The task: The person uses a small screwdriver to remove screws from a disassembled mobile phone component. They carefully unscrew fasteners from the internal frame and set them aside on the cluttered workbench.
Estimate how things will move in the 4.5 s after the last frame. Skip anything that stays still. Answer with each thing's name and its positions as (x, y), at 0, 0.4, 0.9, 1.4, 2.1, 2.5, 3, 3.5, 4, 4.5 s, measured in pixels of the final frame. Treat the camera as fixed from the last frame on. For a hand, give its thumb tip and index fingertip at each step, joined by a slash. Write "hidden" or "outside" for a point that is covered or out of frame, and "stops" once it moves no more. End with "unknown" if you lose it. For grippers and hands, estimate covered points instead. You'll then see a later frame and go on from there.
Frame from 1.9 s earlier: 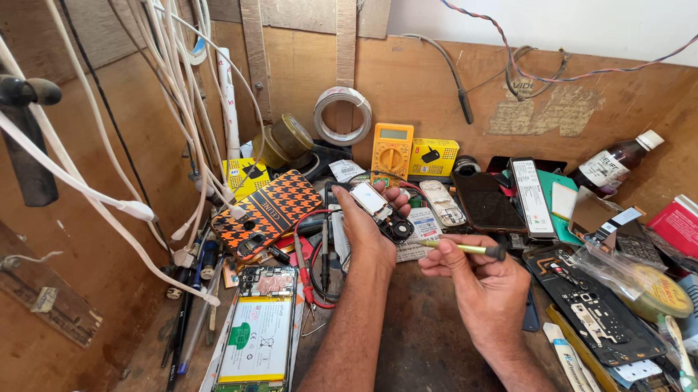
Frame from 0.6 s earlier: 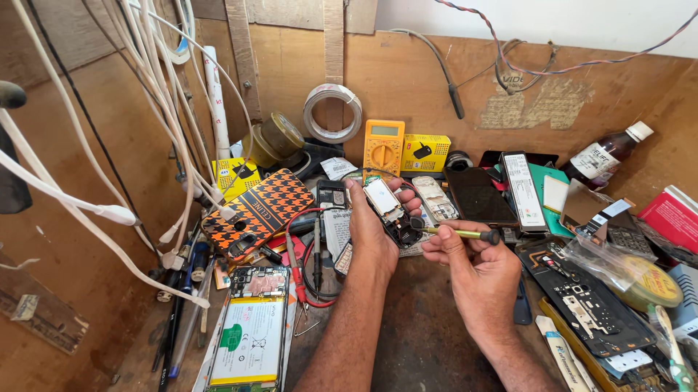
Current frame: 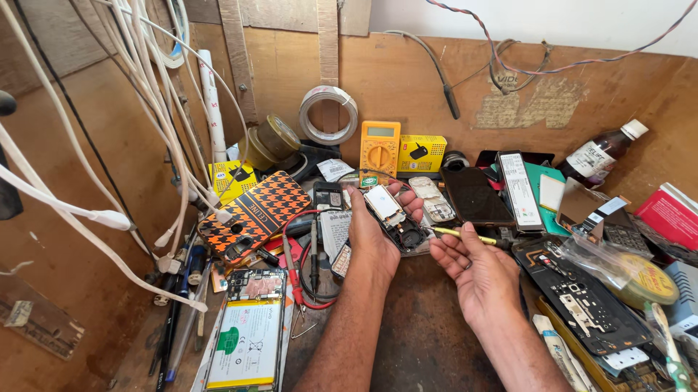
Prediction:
small yellow screwdriver with black cap: (460, 234) (487, 244) (459, 225) (456, 226) (454, 230) stops
disassembled small phone body with white screen panel: (392, 217) (394, 218) (398, 221) (398, 224) (401, 226) (401, 226) (405, 230) (409, 235) stops
left hand: (348, 189)/(397, 187) (350, 190)/(400, 186) (357, 190)/(407, 191) (359, 194)/(409, 192) (362, 193)/(413, 197) (363, 193)/(415, 197) (368, 192)/(421, 202) (372, 193)/(425, 208) stops
right hand: (469, 223)/(454, 232) (513, 212)/(477, 227) (456, 219)/(448, 219) (451, 221)/(445, 220) (456, 221)/(446, 226) (455, 221)/(447, 225) (457, 219)/(447, 225) (451, 219)/(440, 228) stops

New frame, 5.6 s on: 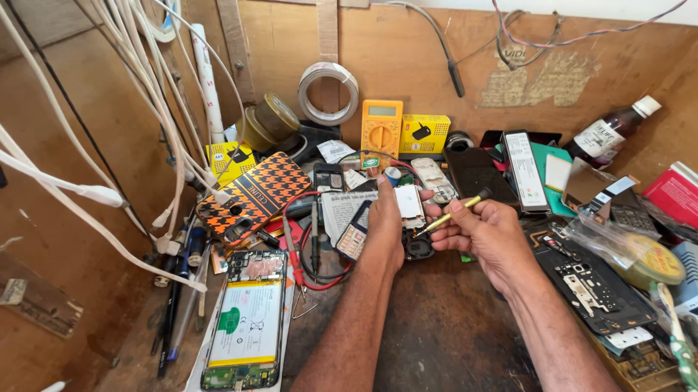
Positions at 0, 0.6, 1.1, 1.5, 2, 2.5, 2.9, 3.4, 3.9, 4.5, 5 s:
small yellow screwdriver with black cap: (452, 213) (456, 212) (454, 214) (476, 206) (454, 222) (456, 224) (456, 223) (455, 225) (453, 225) (453, 225) (459, 225)
right hand: (454, 202)/(445, 213) (461, 201)/(451, 213) (455, 202)/(446, 213) (487, 188)/(467, 204) (432, 231)/(437, 229) (427, 231)/(430, 228) (428, 228)/(434, 232) (427, 227)/(429, 232) stops

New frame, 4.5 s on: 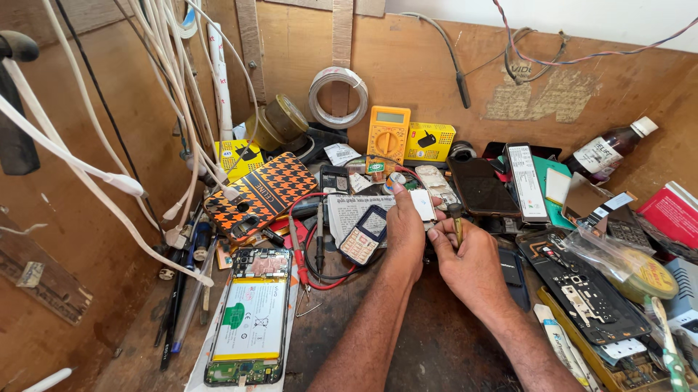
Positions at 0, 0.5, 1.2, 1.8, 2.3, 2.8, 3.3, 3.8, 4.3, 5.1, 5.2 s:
small yellow screwdriver with black cap: (459, 233) (465, 233) (481, 234) (479, 241) (496, 235) (491, 234) (485, 228) (506, 218) (473, 226) (452, 234) (453, 232)
disassembled small phone body with white screen panel: (425, 221) (426, 220) (421, 217) (425, 209) (439, 214) (434, 223) (430, 239) (412, 230) (401, 223) stops
left hand: (395, 185)/(439, 203) (396, 184)/(439, 201) (386, 185)/(422, 183) (378, 176)/(412, 173) (396, 174)/(422, 180) (440, 251)/(426, 198) (441, 264)/(440, 212) (427, 247)/(412, 207) (418, 240)/(399, 193) (416, 237)/(391, 194) (414, 235)/(391, 194)
right hand: (433, 233)/(435, 238) (433, 229)/(435, 238) (450, 223)/(449, 235) (463, 216)/(461, 239) (481, 216)/(478, 234) (473, 217)/(469, 236) (470, 214)/(459, 231) (516, 204)/(493, 206) (459, 223)/(459, 216) (438, 230)/(444, 219) (438, 229)/(443, 218)

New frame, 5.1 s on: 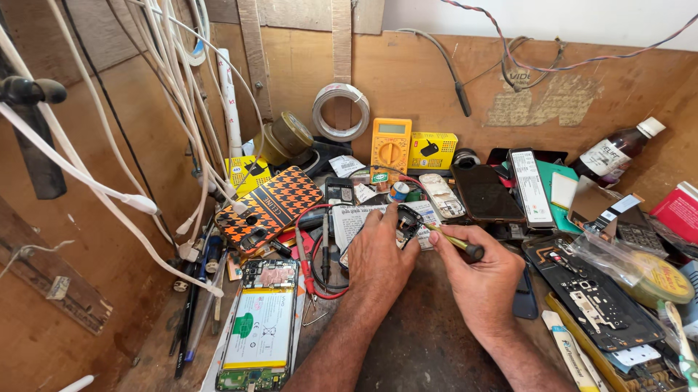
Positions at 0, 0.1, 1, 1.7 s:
right hand: (436, 236)/(442, 226) (437, 235)/(442, 224) (433, 232)/(439, 226) (452, 225)/(449, 224)

